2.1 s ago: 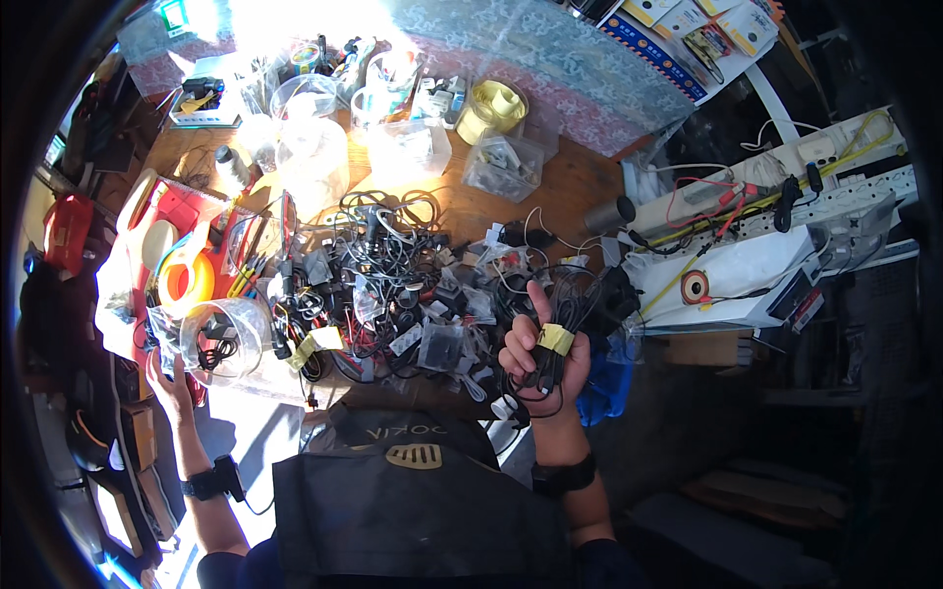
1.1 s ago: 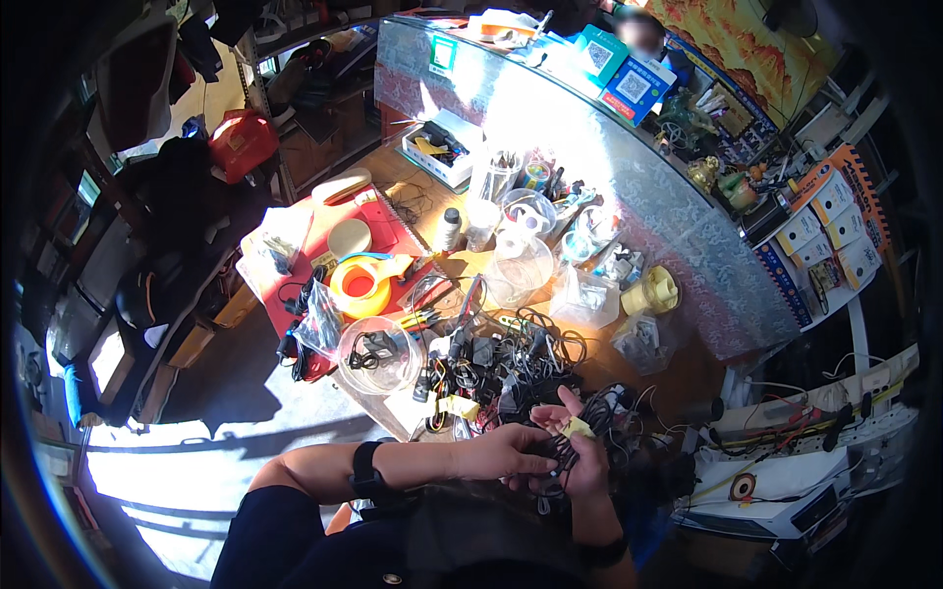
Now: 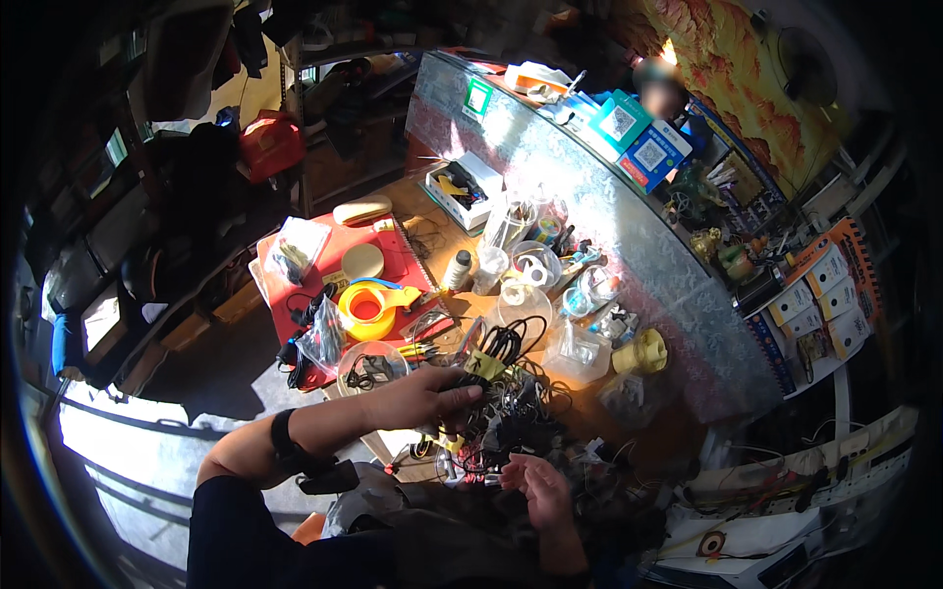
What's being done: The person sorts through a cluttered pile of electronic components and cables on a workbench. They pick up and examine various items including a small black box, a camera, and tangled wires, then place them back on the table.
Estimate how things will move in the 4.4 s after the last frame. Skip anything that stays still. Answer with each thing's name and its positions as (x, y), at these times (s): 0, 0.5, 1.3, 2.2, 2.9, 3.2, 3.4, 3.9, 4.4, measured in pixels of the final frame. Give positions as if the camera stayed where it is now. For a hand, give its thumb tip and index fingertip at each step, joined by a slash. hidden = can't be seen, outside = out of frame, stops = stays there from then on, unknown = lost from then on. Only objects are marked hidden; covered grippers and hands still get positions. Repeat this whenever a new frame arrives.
black cable bundle with yellow tape: (483, 368) (401, 170) (464, 181) (442, 123) (338, 153) (328, 198) (340, 202) (384, 210) (328, 196)
left hand: (480, 391)/(471, 406) (389, 179)/(386, 167) (456, 178)/(462, 176) (446, 134)/(446, 129) (351, 157)/(351, 163) (340, 203)/(339, 207) (349, 206)/(349, 211) (392, 213)/(392, 221) (338, 193)/(344, 200)
right hand: (531, 470)/(515, 457) (522, 476)/(514, 468) (497, 469)/(491, 464) (475, 472)/(468, 468) (466, 496)/(460, 490) (466, 491)/(461, 485) stops

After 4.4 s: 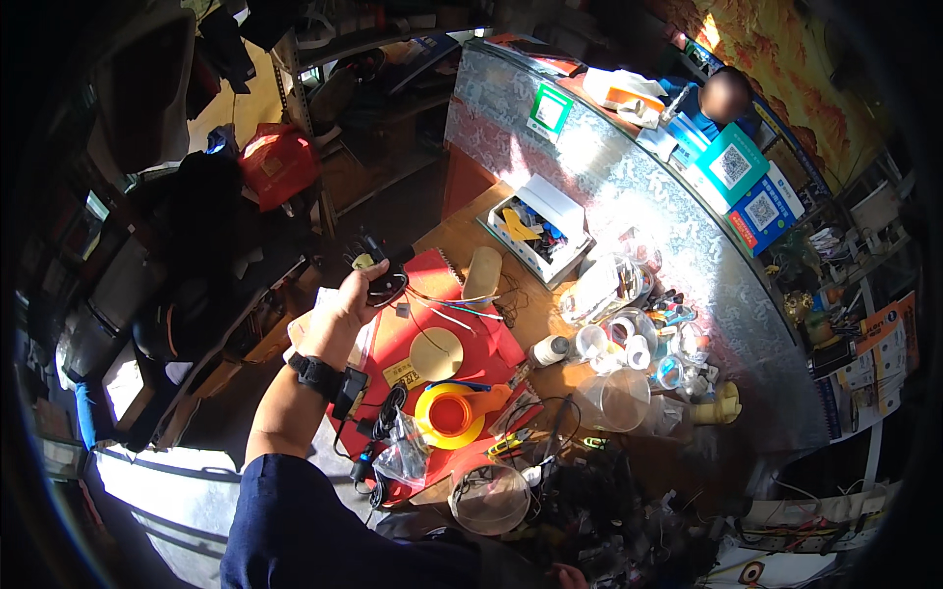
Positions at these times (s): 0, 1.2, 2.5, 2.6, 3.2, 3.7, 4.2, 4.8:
black cable bundle with yellow tape: (371, 265) (272, 516) (255, 419) (259, 422) (298, 367) (294, 371) (336, 330) (390, 266)
left hand: (384, 260)/(392, 266) (280, 521)/(284, 511) (254, 422)/(270, 415) (255, 418)/(274, 411) (305, 360)/(321, 356) (298, 362)/(314, 360) (357, 340)/(365, 344) (402, 279)/(381, 272)
right hand: (562, 572)/(554, 564) (557, 576)/(550, 579) (535, 580)/(527, 571) outside/(600, 585) outside outside outside outside

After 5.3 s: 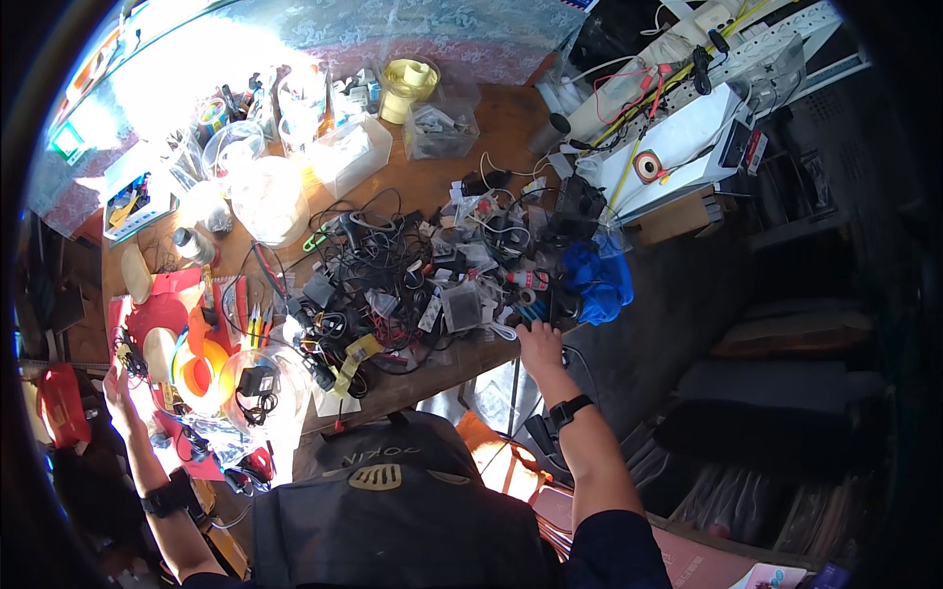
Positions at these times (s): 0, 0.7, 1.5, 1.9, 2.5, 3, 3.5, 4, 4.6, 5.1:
black suction-cup phone mount: (548, 320) (568, 345) (517, 364) (456, 354) (534, 342) (582, 291) (511, 225) (569, 216) (545, 225) (504, 255)
left hand: (121, 369)/(116, 366) (428, 394)/(427, 380) (500, 388)/(501, 362) (450, 378)/(435, 323) (491, 365)/(487, 297) (536, 292)/(542, 238) (473, 267)/(480, 270) (521, 261)/(541, 270) (442, 256)/(481, 260) (376, 254)/(447, 228)
right hand: (527, 337)/(524, 333) (582, 351)/(582, 349) (560, 464)/(554, 461) (556, 486)/(571, 468) (515, 354)/(496, 339) (574, 325)/(560, 324) (600, 215)/(561, 204) (559, 197)/(551, 201) (517, 224)/(513, 224) (489, 275)/(478, 239)

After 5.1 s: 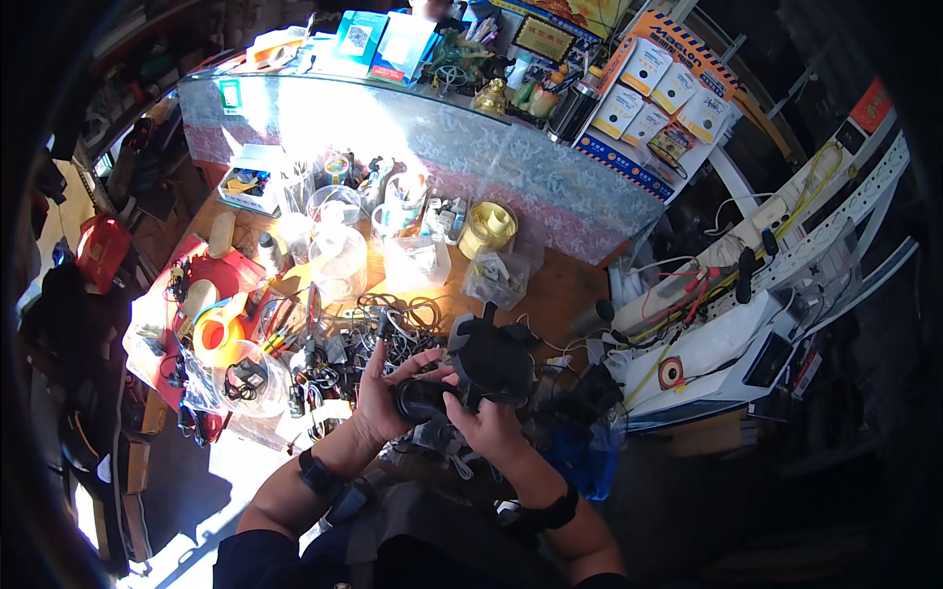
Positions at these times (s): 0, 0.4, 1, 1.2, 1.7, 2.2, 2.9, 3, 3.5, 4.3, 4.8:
black suction-cup phone mount: (464, 390) (468, 402) (544, 363) (547, 367) (531, 369) (542, 256) (483, 209) stops
left hand: (377, 341)/(439, 351) (381, 330)/(434, 341) (351, 372)/(369, 377) (327, 399)/(340, 401) (350, 435)/(360, 435) (342, 461)/(348, 463) (333, 482)/(333, 485) (331, 478)/(331, 481) (320, 473)/(322, 479) (315, 456)/(315, 471) (320, 461)/(320, 471)
right hand: (447, 401)/(450, 368) (448, 407)/(445, 395) (529, 368)/(529, 356) (538, 372)/(541, 356) (534, 365)/(534, 354) (551, 246)/(539, 250) (475, 212)/(474, 216) (484, 238)/(485, 233) (576, 378)/(579, 362) (589, 406)/(571, 406) (595, 396)/(604, 387)

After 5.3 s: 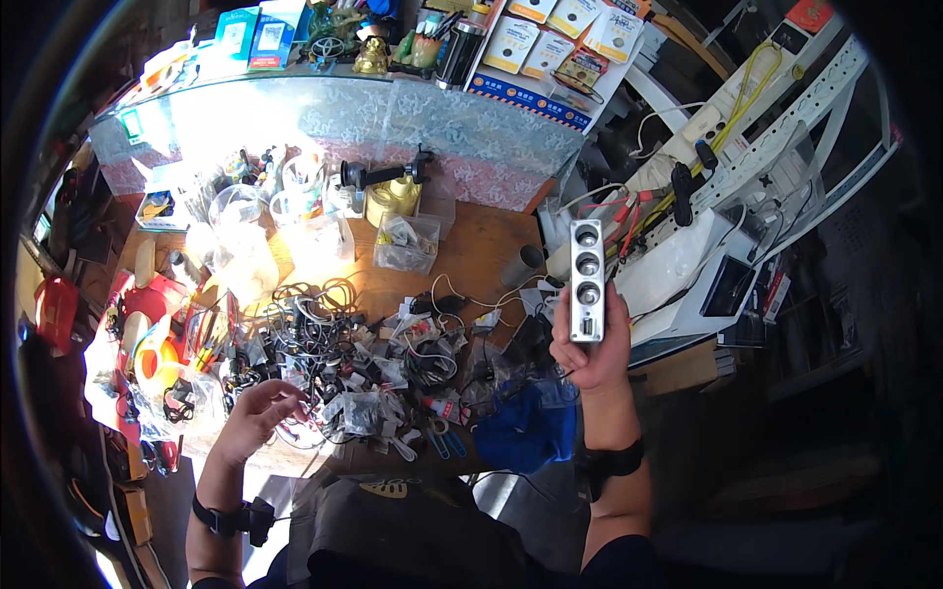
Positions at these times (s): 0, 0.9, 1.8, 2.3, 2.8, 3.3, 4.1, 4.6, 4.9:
silver-faced black three-socket splitter: (586, 280) (320, 301) (313, 374) (306, 374) (309, 361) (308, 358) (340, 345) (385, 357) (384, 351)
dark socket splitter box with cord: (545, 335) (545, 335) (545, 335) (512, 318) (654, 332) (785, 411) (521, 371) (416, 359) (409, 351)
left hand: (299, 404)/(306, 401) (304, 283)/(335, 286) (304, 357)/(326, 373) (298, 364)/(318, 373) (304, 352)/(325, 365) (307, 345)/(329, 357) (349, 368)/(355, 341) (392, 383)/(393, 343) (414, 383)/(370, 334)
right hand: (610, 285)/(559, 291) (444, 415)/(430, 398) (518, 358)/(517, 362) (519, 330)/(511, 331) (669, 351)/(624, 317) (772, 404)/(761, 356) (529, 411)/(500, 363) (418, 390)/(419, 357) (392, 392)/(419, 350)

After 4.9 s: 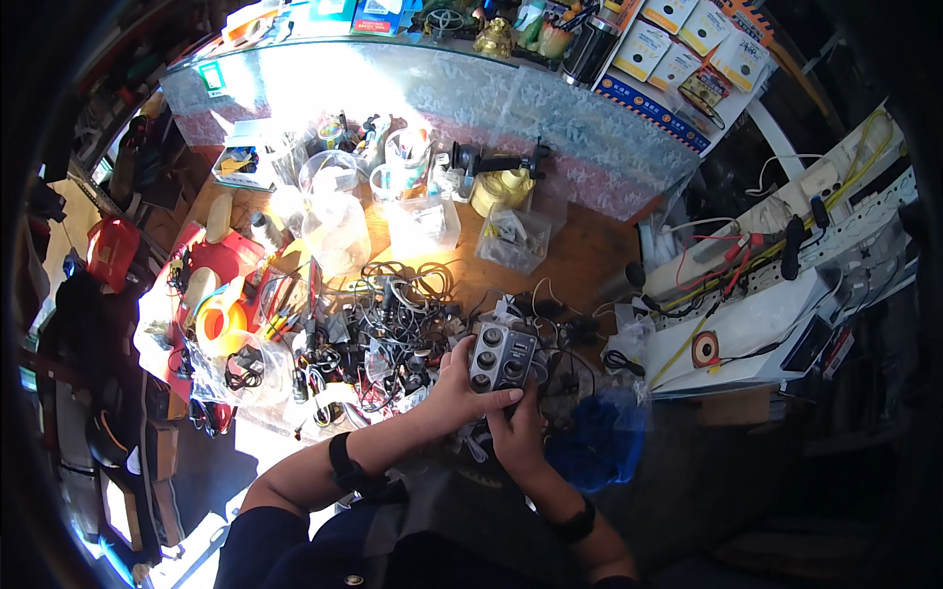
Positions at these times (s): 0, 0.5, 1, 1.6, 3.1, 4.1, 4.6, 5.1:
silver-faced black three-socket splitter: (488, 358) (469, 348) (497, 355) (390, 271) (458, 323) (521, 403) (495, 385) (327, 189)
dark socket splitter box with cord: (517, 364) (497, 350) (531, 368) (468, 293) (482, 340) (562, 431) (533, 402) (344, 204)
left hand: (516, 397)/(472, 335) (499, 376)/(475, 344) (474, 351)/(515, 329) (361, 258)/(446, 259) (471, 377)/(452, 311) (515, 447)/(529, 385) (497, 432)/(497, 367) (336, 233)/(319, 193)
right hand: (490, 401)/(525, 362) (462, 415)/(523, 357) (538, 347)/(505, 321) (506, 419)/(506, 418) (507, 422)/(492, 393) (535, 400)/(518, 389) (537, 442)/(519, 427) (509, 438)/(495, 430)

